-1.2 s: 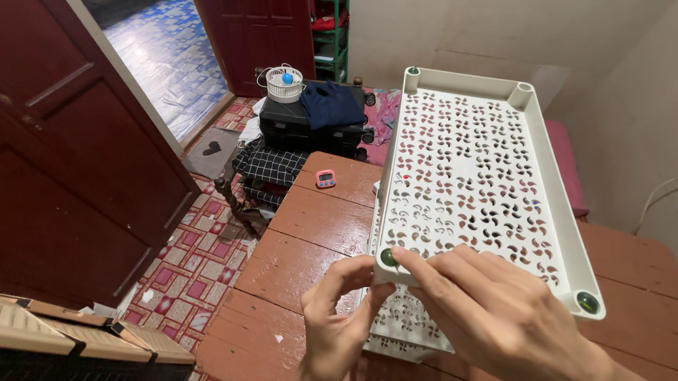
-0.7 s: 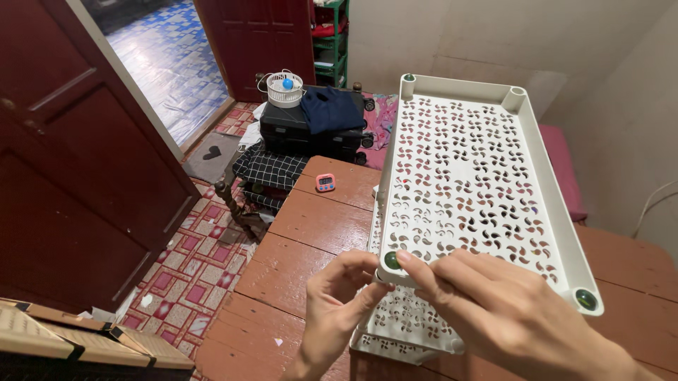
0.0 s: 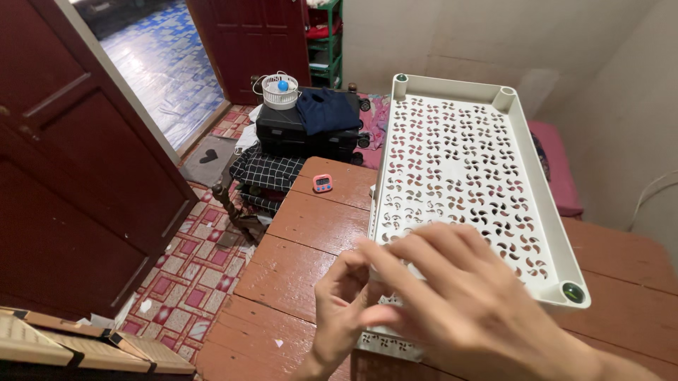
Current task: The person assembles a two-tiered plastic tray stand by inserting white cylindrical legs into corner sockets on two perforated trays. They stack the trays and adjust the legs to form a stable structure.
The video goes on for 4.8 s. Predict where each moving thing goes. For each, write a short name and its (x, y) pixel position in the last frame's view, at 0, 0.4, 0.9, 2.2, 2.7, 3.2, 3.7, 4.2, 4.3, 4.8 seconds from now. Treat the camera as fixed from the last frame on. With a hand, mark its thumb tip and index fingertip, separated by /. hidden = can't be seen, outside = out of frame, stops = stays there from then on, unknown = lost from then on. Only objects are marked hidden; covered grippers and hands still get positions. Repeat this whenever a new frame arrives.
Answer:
white perforated plastic tiered tray stand: (456, 186) (469, 180) (458, 182) (419, 191) (380, 207) (383, 223) (446, 214) (454, 208) (455, 220) (374, 219)
left hand: (385, 279)/(384, 265) (389, 275)/(398, 275) (378, 265)/(395, 278) (345, 124)/(321, 156) (474, 331)/(461, 279) (549, 332)/(557, 293) (524, 319)/(523, 282) (463, 323)/(452, 309) (444, 336)/(435, 327) (479, 350)/(465, 344)
right hand: (366, 331)/(368, 245) (296, 330)/(279, 221) (495, 246)/(466, 154) (570, 211)/(519, 221) (527, 291)/(491, 304) (477, 322)/(452, 300) outside/(581, 239) (520, 357)/(413, 218) (522, 364)/(408, 202) (598, 233)/(558, 149)

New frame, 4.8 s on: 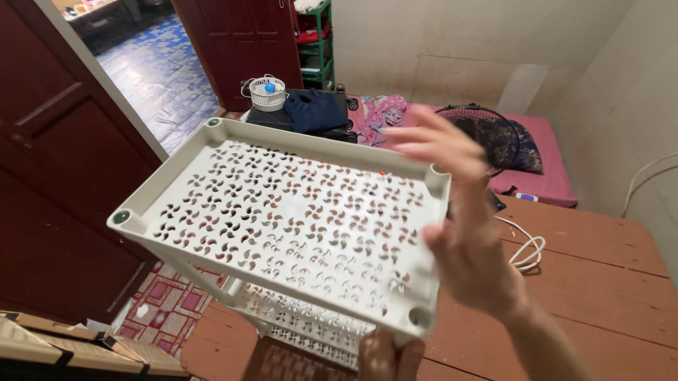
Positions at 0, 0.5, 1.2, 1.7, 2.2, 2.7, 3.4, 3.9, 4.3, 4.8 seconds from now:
white perforated plastic tiered tray stand: (295, 222) (297, 200) (319, 184) (325, 188) (289, 183) (306, 181) (356, 202) (425, 221) (495, 238) outside
left hand: (418, 349)/(407, 344) (310, 306)/(321, 319) (273, 312)/(237, 315) (373, 299)/(358, 278) (282, 329)/(266, 335) (273, 308)/(241, 292) (261, 221)/(236, 200) (319, 227)/(324, 225) (359, 238)/(360, 250) (517, 252)/(517, 262)
right hand: (424, 227)/(411, 152) (431, 237)/(429, 203) (386, 297)/(397, 254) (461, 288)/(393, 213) (305, 343)/(260, 229) (327, 339)/(277, 249) (481, 345)/(512, 312) outside/(551, 378) outside outside

